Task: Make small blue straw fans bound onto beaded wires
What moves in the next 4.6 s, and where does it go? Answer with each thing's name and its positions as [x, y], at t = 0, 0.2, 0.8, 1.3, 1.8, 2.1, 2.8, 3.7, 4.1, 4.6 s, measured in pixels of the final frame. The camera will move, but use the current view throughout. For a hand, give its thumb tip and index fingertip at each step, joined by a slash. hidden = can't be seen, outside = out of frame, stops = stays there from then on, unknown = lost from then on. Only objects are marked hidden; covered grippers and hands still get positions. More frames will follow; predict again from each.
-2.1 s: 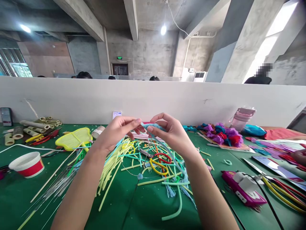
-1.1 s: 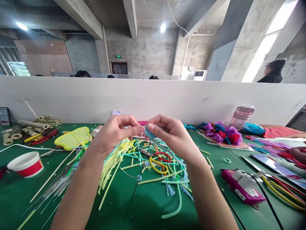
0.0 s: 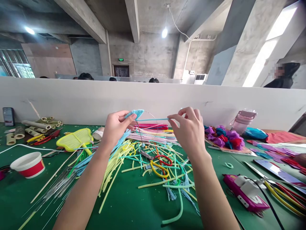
blue fan on beaded wire hoop: [136, 114] [137, 115] [132, 111] [132, 112] [137, 116] [144, 128] [142, 120] [146, 120] [146, 120] [144, 124]
light blue pipe cleaner: [154, 119] [160, 123] [147, 121] [149, 130] [156, 130] [161, 123] [157, 121] [166, 116] stops
left hand: [138, 114]/[137, 114] [139, 115]/[136, 113] [135, 112]/[132, 110] [134, 112]/[131, 110] [138, 117]/[137, 115] [145, 127]/[144, 126] [143, 121]/[141, 119] [148, 127]/[146, 119] [149, 123]/[148, 116] [154, 127]/[153, 115]
right hand: [171, 119]/[167, 119] [166, 122]/[161, 122] [144, 140]/[141, 141] [160, 132]/[158, 120] [161, 119]/[157, 124] [175, 110]/[173, 115] [153, 124]/[150, 127] [155, 119]/[157, 127] [154, 120]/[155, 128] [154, 122]/[153, 127]

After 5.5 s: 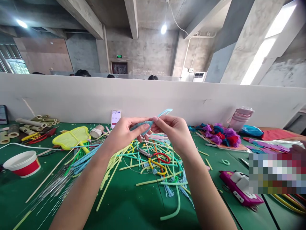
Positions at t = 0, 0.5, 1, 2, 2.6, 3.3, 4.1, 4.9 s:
blue fan on beaded wire hoop: [142, 127] [141, 125] [138, 121] [124, 122] [117, 121] [120, 121] [124, 119] [117, 111]
light blue pipe cleaner: [163, 114] [174, 114] [178, 137] [149, 118] [140, 110] [148, 119] [154, 116] [212, 164]
scissors with yellow and red handles: [155, 158] [155, 158] [155, 158] [156, 153] [156, 133] [149, 130] [146, 128] [153, 146]
left hand: [151, 125]/[154, 119] [150, 125]/[149, 130] [147, 121]/[144, 126] [130, 120]/[129, 119] [124, 116]/[124, 115] [126, 117]/[127, 115] [132, 119]/[132, 117] [124, 111]/[122, 107]
right hand: [153, 117]/[152, 124] [150, 123]/[149, 122] [151, 125]/[143, 122] [156, 158]/[155, 150] [151, 151]/[157, 132] [147, 136]/[149, 128] [145, 134]/[146, 127] [154, 148]/[155, 147]

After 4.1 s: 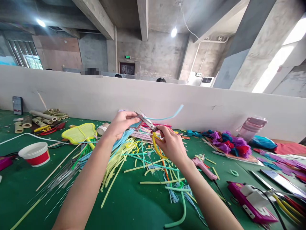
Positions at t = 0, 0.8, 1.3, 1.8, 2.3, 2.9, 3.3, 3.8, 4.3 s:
blue fan on beaded wire hoop: [134, 119] [130, 110] [142, 122] [146, 123] [150, 115] [158, 116] [157, 119] [155, 119] [153, 120]
light blue pipe cleaner: [166, 119] [227, 174] stops
scissors with yellow and red handles: [155, 130] [159, 148] [167, 159] stops
left hand: [143, 120]/[142, 118] [138, 112]/[135, 108] [151, 125]/[149, 121] [156, 128]/[151, 121] [151, 118]/[145, 112] [151, 118]/[150, 119] [150, 117]/[148, 123] [148, 118]/[146, 123] [149, 116]/[144, 123]
right hand: [154, 136]/[155, 129] [160, 150]/[161, 149] [154, 124]/[151, 124] [156, 122]/[157, 125] [164, 115]/[159, 120] [169, 115]/[168, 121] [167, 116]/[166, 122] [164, 117]/[163, 123] [162, 118]/[161, 124]

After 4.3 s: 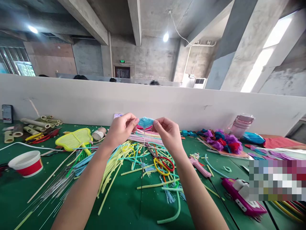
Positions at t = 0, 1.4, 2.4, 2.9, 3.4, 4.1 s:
blue fan on beaded wire hoop: [145, 123] [148, 133] [143, 126] [143, 125] [141, 121] [142, 124]
left hand: [141, 119]/[137, 126] [149, 125]/[147, 134] [142, 131]/[141, 132] [139, 122]/[139, 131] [137, 119]/[137, 127] [137, 123]/[138, 128]
right hand: [153, 121]/[153, 126] [150, 127]/[154, 136] [159, 141]/[160, 139] [179, 156]/[181, 153] unknown

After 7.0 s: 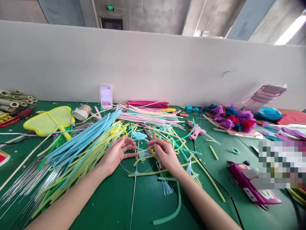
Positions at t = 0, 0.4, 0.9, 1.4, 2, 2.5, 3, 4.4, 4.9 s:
blue fan on beaded wire hoop: [139, 136] [135, 130] [135, 128] [136, 130] [136, 134] [137, 132] [138, 137] [139, 134] [140, 134]
light blue pipe cleaner: [151, 150] [154, 142] [153, 143] [152, 143] [149, 145] [145, 144] [140, 140] [140, 132] [141, 134]
left hand: [126, 137]/[131, 140] [123, 133]/[128, 136] [122, 130]/[127, 132] [124, 132]/[130, 136] [128, 142]/[131, 140] [128, 137]/[131, 139] [131, 135]/[132, 138] [134, 133]/[135, 136] [134, 132]/[134, 134]

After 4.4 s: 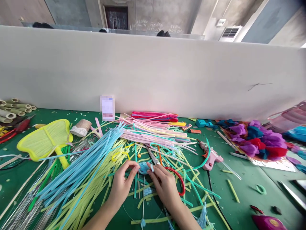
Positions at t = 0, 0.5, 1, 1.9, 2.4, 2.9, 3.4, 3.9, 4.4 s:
light blue pipe cleaner: [145, 165] [146, 167] [145, 169] [144, 170] [142, 168] [139, 167] [133, 165] [131, 166] [130, 169]
left hand: [138, 167]/[139, 169] [138, 167]/[138, 167] [140, 169]/[140, 169] [143, 172]/[140, 159] [144, 171]/[142, 156] [143, 169]/[143, 169] [130, 161]/[131, 158] [126, 160]/[125, 159] [128, 163]/[128, 153]
right hand: [151, 171]/[145, 164] [153, 170]/[150, 164] [153, 171]/[149, 170] [150, 172]/[149, 172] [149, 174]/[146, 165] [149, 173]/[145, 173] [155, 173]/[151, 174] [156, 173]/[152, 176] [152, 175]/[149, 175]

